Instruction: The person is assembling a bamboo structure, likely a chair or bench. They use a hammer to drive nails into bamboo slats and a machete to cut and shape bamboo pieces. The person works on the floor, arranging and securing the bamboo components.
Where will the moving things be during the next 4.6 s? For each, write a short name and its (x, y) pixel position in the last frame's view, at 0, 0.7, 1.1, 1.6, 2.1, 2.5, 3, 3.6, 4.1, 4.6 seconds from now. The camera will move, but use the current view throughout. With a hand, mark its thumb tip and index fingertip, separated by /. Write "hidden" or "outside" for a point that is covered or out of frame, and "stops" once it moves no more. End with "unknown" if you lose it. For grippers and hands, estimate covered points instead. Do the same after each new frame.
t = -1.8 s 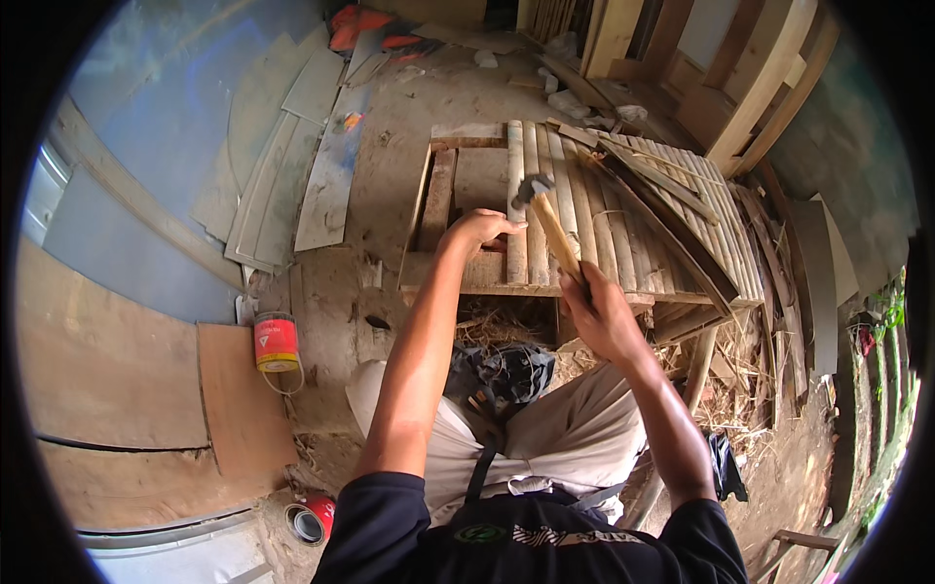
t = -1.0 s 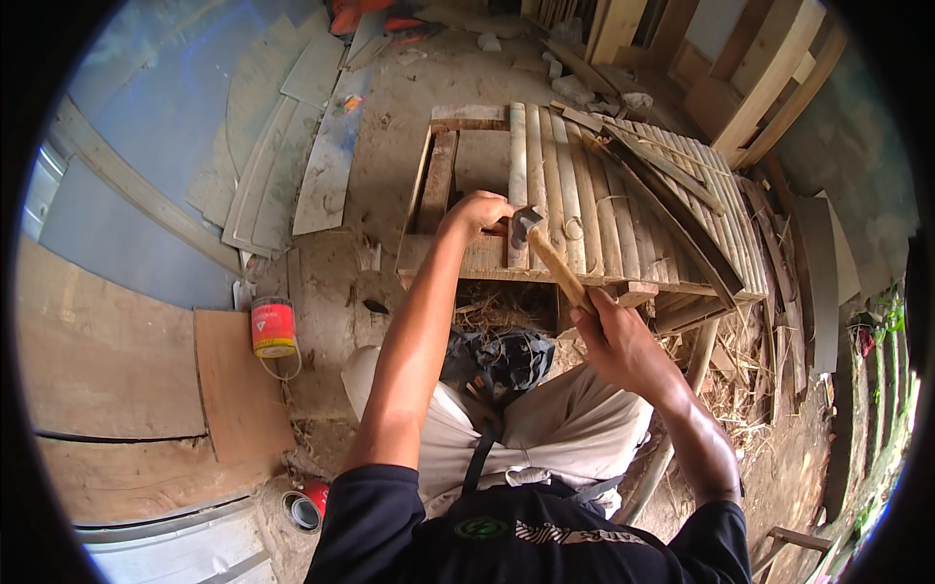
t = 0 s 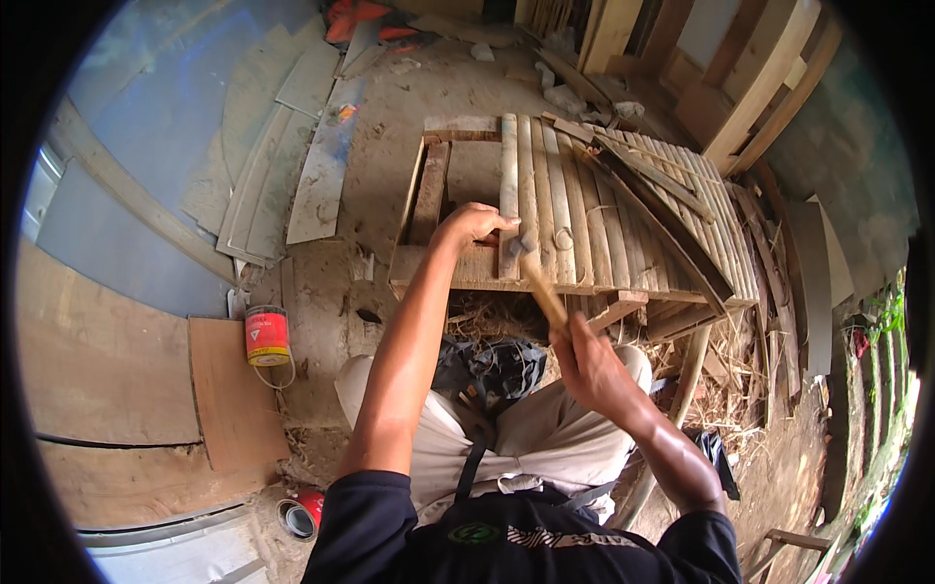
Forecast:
claw hammer with wooden handle: (539, 283) (563, 274) (546, 291) (612, 361) (533, 386) (544, 377) (543, 379) (566, 390) (588, 160) (553, 109)
left hand: (515, 219)/(500, 230) (517, 219)/(502, 228) (519, 220)/(508, 226) (485, 282)/(481, 275) (495, 359)/(495, 359) (510, 370)/(501, 366) (508, 366)/(502, 363) (487, 360)/(485, 349) (537, 148)/(538, 145) (515, 157)/(515, 153)
right hand: (557, 341)/(565, 332) (564, 330)/(571, 330) (549, 341)/(561, 342) (581, 395)/(577, 402) (536, 411)/(539, 429) (546, 403)/(550, 411) (545, 405)/(550, 415) (561, 427)/(568, 430) (580, 201)/(575, 217) (545, 134)/(544, 147)

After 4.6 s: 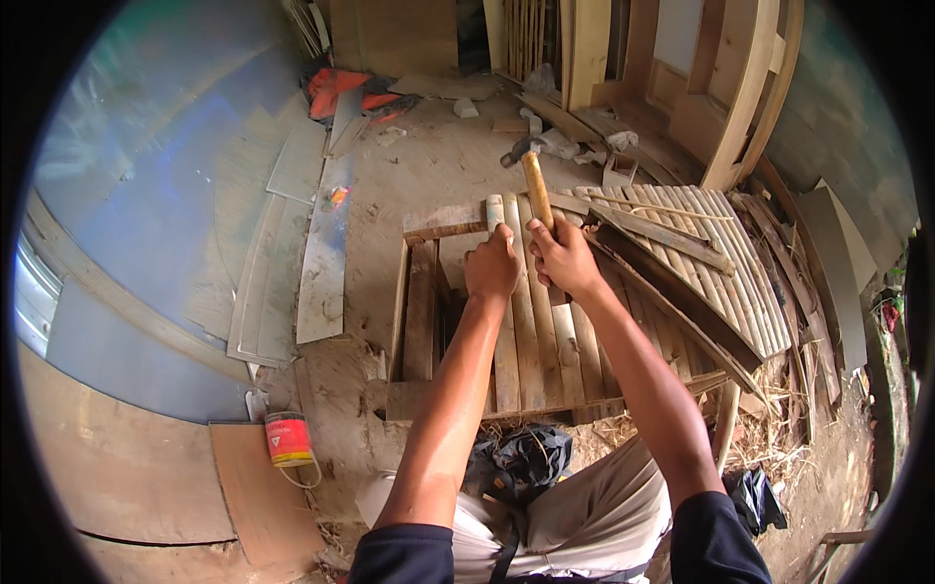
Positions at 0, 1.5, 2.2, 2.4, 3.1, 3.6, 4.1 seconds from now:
claw hammer with wooden handle: (536, 188) (545, 192) (544, 195) (545, 194) (509, 197) (517, 192) (526, 199)
left hand: (507, 245)/(506, 239) (479, 196)/(474, 194) (481, 199)/(477, 195) (480, 202)/(478, 198) (485, 205)/(487, 203) (486, 205)/(486, 204) (504, 228)/(483, 240)
right hand: (532, 222)/(534, 236) (538, 228)/(546, 243) (538, 229)/(545, 242) (538, 227)/(546, 244) (514, 228)/(524, 235) (519, 227)/(529, 240) (523, 234)/(529, 249)

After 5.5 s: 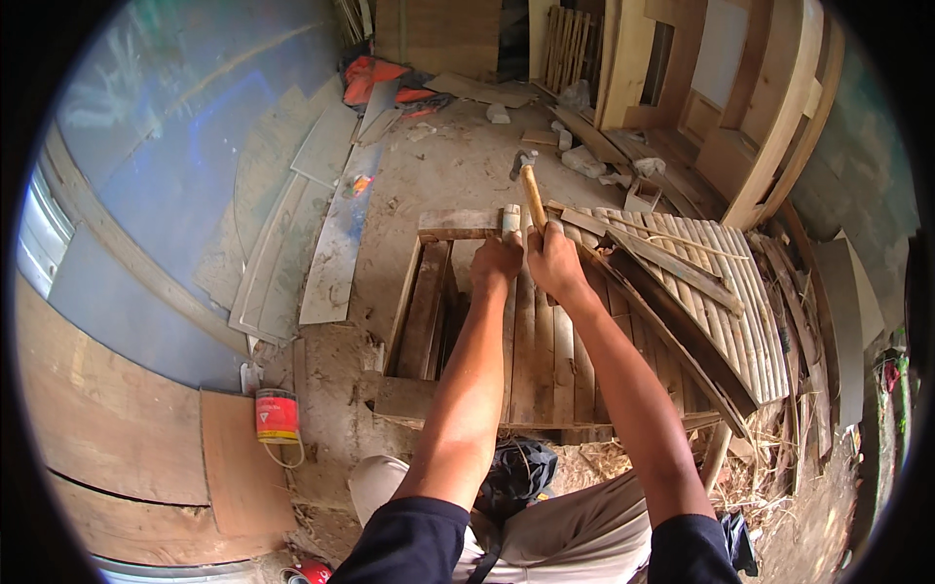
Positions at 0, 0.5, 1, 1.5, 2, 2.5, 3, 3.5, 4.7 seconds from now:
claw hammer with wooden handle: (532, 191) (529, 205) (542, 177) (528, 196) (550, 208) (626, 447) (554, 476) (555, 481) (559, 486)
left hand: (518, 232)/(501, 250) (519, 234)/(501, 248) (519, 232)/(499, 246) (520, 231)/(504, 249) (521, 232)/(506, 251) (440, 461)/(452, 469) (518, 456)/(517, 456) (519, 464)/(518, 463) (499, 470)/(499, 460)
right hand: (530, 233)/(541, 238) (530, 233)/(544, 242) (538, 216)/(549, 226) (531, 230)/(545, 238) (547, 233)/(545, 256) (575, 477)/(570, 483) (535, 500)/(539, 516) (533, 503)/(541, 519) (538, 508)/(543, 518)

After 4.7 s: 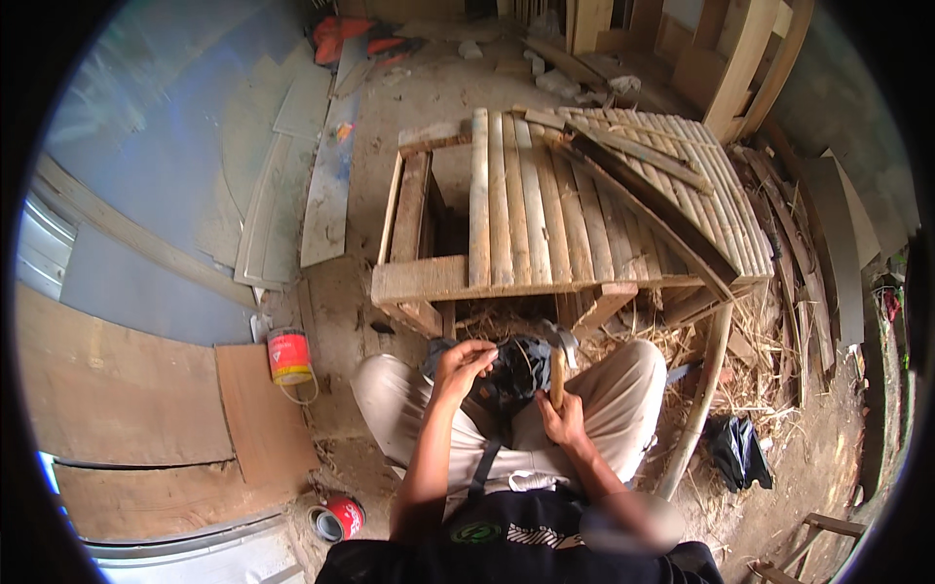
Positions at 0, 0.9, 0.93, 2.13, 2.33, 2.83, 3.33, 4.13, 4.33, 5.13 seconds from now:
claw hammer with wooden handle: (557, 371) (568, 373) (565, 374) (543, 366) (553, 365) (585, 261) (566, 168) (556, 170) stops
left hand: (495, 354)/(495, 346) (520, 369)/(518, 366) (522, 370)/(519, 367) (504, 351)/(502, 350) (483, 330)/(485, 321) (473, 143)/(468, 139) (474, 117)/(472, 117) (471, 120)/(469, 120) stops
right hand: (539, 394)/(545, 406) (546, 395)/(549, 406) (545, 394)/(548, 406) (526, 389)/(533, 402) (536, 388)/(539, 398) (549, 302)/(549, 328) (536, 197)/(537, 225) (527, 202)/(529, 231) stops

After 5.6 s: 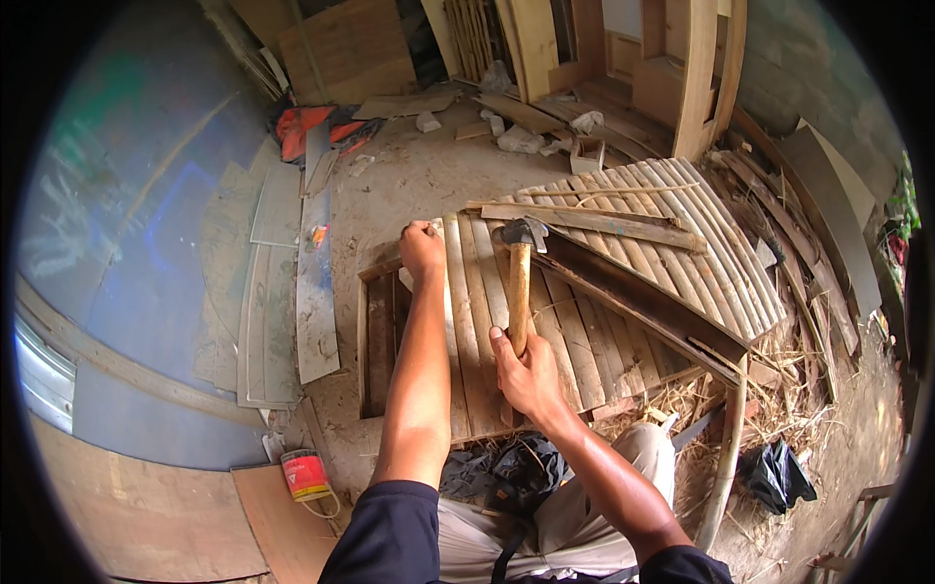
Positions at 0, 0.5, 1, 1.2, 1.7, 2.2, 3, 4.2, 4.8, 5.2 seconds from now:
claw hammer with wooden handle: (519, 283) (443, 210) (440, 214) (435, 211) (449, 219) (460, 214) (449, 214) (442, 199) (444, 189) (440, 190)
left hand: (428, 229)/(428, 227) (436, 227)/(434, 227) (437, 230)/(438, 230) (437, 229)/(438, 231) (442, 234)/(421, 242) (446, 237)/(438, 255) (452, 238)/(446, 252) (441, 238)/(447, 251) stops
right hand: (492, 328)/(503, 358) (461, 247)/(480, 250) (457, 240)/(477, 237) (456, 238)/(475, 235) (460, 246)/(477, 252) (472, 244)/(490, 246) (464, 241)/(481, 245) (460, 235)/(477, 234) (461, 231)/(476, 229) (460, 225)/(476, 219)

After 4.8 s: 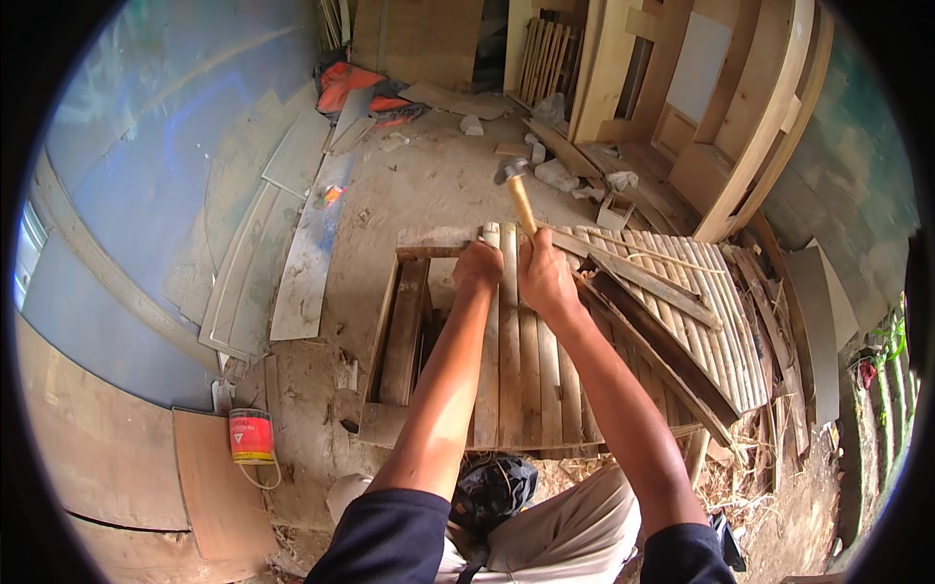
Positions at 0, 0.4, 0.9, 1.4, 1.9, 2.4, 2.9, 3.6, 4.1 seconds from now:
claw hammer with wooden handle: (520, 199) (516, 197) (517, 197) (512, 195) (511, 192) (508, 197) (508, 224) (507, 221) (504, 208)

